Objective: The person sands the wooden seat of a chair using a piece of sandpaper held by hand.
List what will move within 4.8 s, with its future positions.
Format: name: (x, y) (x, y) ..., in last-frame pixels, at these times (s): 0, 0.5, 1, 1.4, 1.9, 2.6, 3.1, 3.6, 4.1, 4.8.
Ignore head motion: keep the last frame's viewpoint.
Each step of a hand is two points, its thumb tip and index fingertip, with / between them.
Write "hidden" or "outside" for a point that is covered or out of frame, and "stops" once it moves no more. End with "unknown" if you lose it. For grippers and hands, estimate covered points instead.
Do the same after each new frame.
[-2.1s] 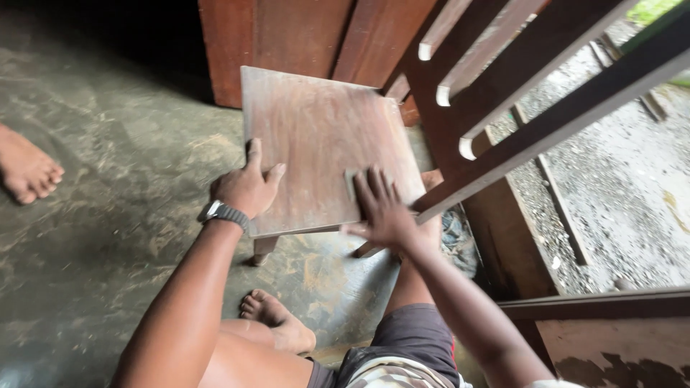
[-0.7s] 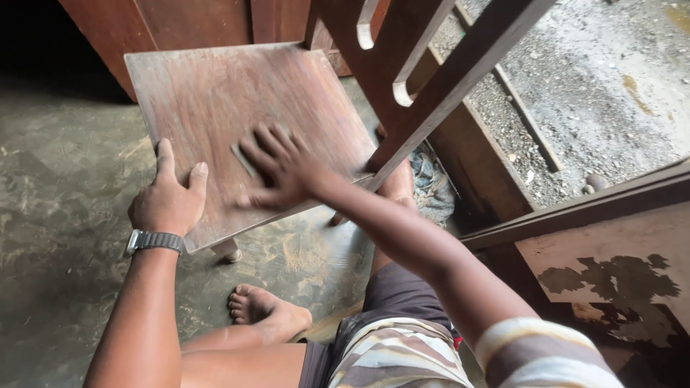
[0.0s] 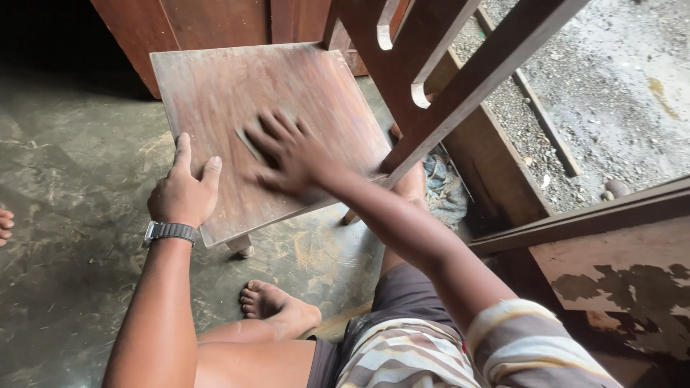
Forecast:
folded piece of sandpaper: (256, 140) (263, 147) (219, 57) (297, 200) (241, 114) (309, 207) (328, 210) (325, 192) (240, 76) (336, 199)
left hand: (215, 157)/(185, 134) (218, 160)/(187, 140) (220, 158)/(188, 135) (205, 156)/(186, 134) (198, 163)/(182, 136) (202, 161)/(189, 134) (212, 158)/(194, 133) (224, 155)/(202, 130) (228, 164)/(206, 140) (219, 169)/(209, 169)
right hand: (249, 180)/(246, 127) (252, 182)/(252, 132) (198, 84)/(215, 46) (297, 246)/(286, 187) (233, 139)/(231, 101) (307, 243)/(302, 191) (336, 227)/(321, 194) (319, 200)/(304, 177) (228, 84)/(221, 68) (325, 222)/(313, 207)

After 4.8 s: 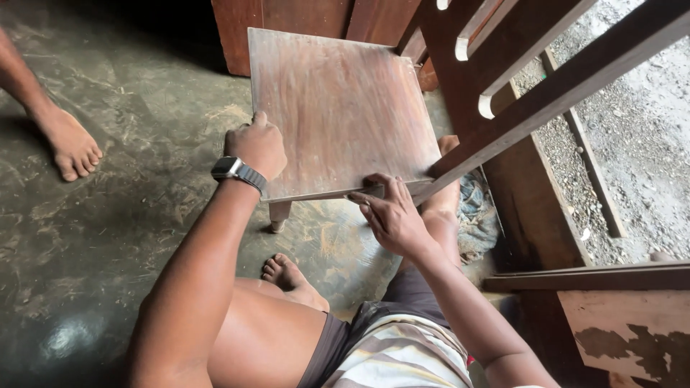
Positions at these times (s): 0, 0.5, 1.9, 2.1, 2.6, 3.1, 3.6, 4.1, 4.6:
folded piece of sandpaper: (372, 191) (362, 136) (340, 144) (346, 174) (351, 164) (310, 120) (285, 171) (266, 65) (274, 95)
left hand: (272, 141)/(263, 141) (276, 144)/(268, 134) (282, 140)/(277, 136) (285, 144)/(280, 133) (342, 169)/(337, 144) (297, 128)/(287, 132) (287, 195)/(286, 178) (297, 84)/(268, 63) (310, 120)/(276, 85)
right hand: (358, 209)/(349, 194) (362, 129)/(353, 117) (344, 154)/(333, 138) (346, 190)/(338, 169) (361, 134)/(352, 141) (381, 172)/(378, 174) (342, 262)/(338, 252) (385, 224)/(380, 230) (430, 173)/(421, 156)

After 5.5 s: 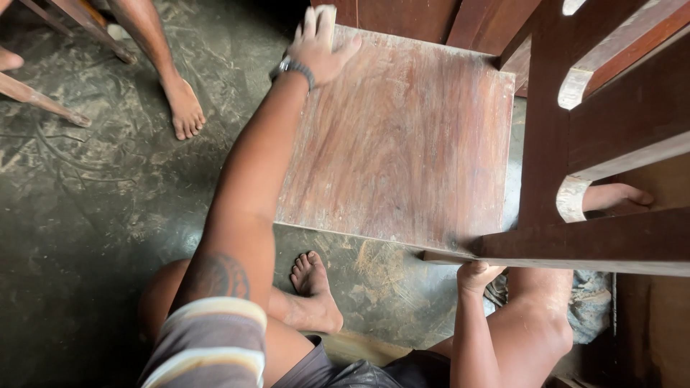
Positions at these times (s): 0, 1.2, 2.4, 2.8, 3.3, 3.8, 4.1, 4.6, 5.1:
folded piece of sandpaper: (322, 20) (306, 50) (211, 159) (248, 185) (358, 254) (344, 262) (352, 252) (353, 239) (355, 229)
left hand: (359, 38)/(329, 3) (309, 70)/(308, 41) (202, 159)/(209, 153) (228, 178)/(214, 201) (268, 229)/(261, 210) (287, 41)/(308, 69) (291, 8)/(312, 22) (277, 49)/(301, 51) (279, 64)/(305, 65)
right hand: (478, 259)/(498, 227) (460, 275)/(501, 250) (464, 286)/(472, 276) (382, 308)/(389, 315) (353, 248)/(354, 256) (335, 255)/(351, 282) (345, 244)/(360, 271) (346, 233)/(367, 263) (348, 224)/(356, 250)

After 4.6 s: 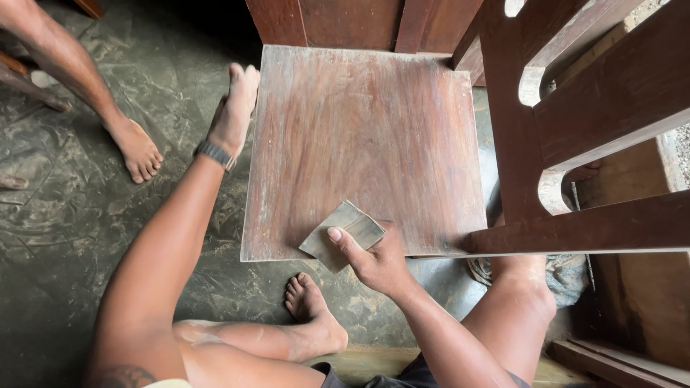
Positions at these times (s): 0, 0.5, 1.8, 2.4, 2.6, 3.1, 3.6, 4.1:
folded piece of sandpaper: (342, 235) (341, 226) (356, 272) (237, 230) (220, 221) (221, 240) (222, 258) hidden
left hand: (233, 69)/(255, 68) (236, 83)/(262, 80) (343, 257)/(360, 245) (242, 248)/(248, 250) (223, 237)/(222, 251) (234, 47)/(224, 66) (226, 269)/(223, 250) (434, 188)/(429, 200)
right hand: (334, 230)/(358, 255) (334, 222)/(345, 246) (410, 285)/(404, 299) (563, 292)/(641, 275) (517, 268)/(564, 263) (523, 262)/(570, 261) (521, 282)/(568, 278) (505, 302)/(556, 286)

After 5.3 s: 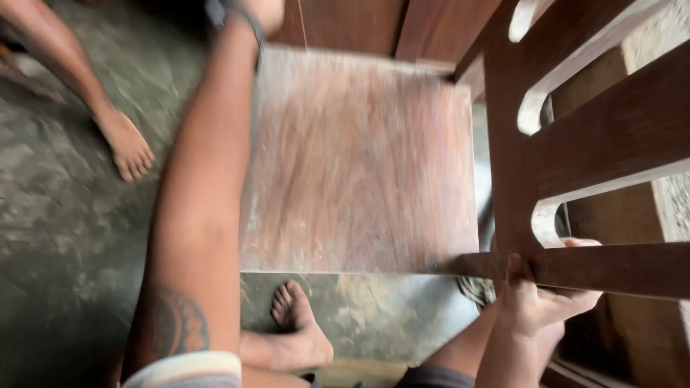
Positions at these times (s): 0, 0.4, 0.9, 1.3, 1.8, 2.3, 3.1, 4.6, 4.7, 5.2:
folded piece of sandpaper: hidden (268, 173) (272, 74) (271, 98) (272, 108) (264, 120) hidden hidden hidden hidden
left hand: (271, 0)/(274, 9) (294, 204)/(276, 160) (311, 107)/(281, 69) (313, 122)/(281, 84) (316, 148)/(284, 101) (306, 141)/(269, 99) (321, 99)/(282, 79) (302, 244)/(249, 186) (313, 172)/(257, 121) (306, 156)/(266, 114)
right hand: (523, 253)/(563, 250) (520, 246)/(576, 234) (522, 261)/(555, 264) (524, 263)/(555, 247) (519, 263)/(551, 283) (514, 259)/(554, 246) (466, 268)/(508, 262) (475, 277)/(512, 264) (477, 277)/(519, 270) (483, 278)/(529, 263)

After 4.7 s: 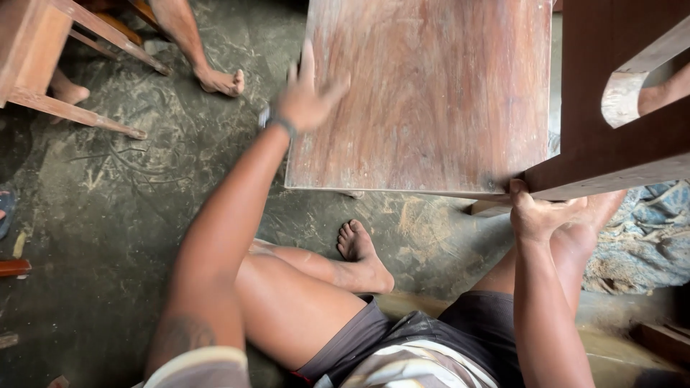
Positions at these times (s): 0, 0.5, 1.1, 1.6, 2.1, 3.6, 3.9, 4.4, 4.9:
folded piece of sandpaper: hidden hidden hidden (330, 134) outside (337, 151) (360, 20) (351, 76) (358, 5)
left hand: (348, 71)/(304, 36) (343, 59)/(313, 30) (344, 24)/(321, 4) (374, 192)/(349, 121) (397, 12)/outside (377, 206)/(358, 141) (402, 62)/(376, 9) (391, 121)/(374, 67) (406, 43)/outside
right hand: (519, 178)/(568, 168) (521, 175)/(576, 156) (517, 188)/(588, 176) (511, 175)/(545, 168) (518, 183)/(560, 166) (507, 175)/(532, 167) (512, 178)/(542, 166) (500, 179)/(537, 165) (495, 183)/(542, 164)

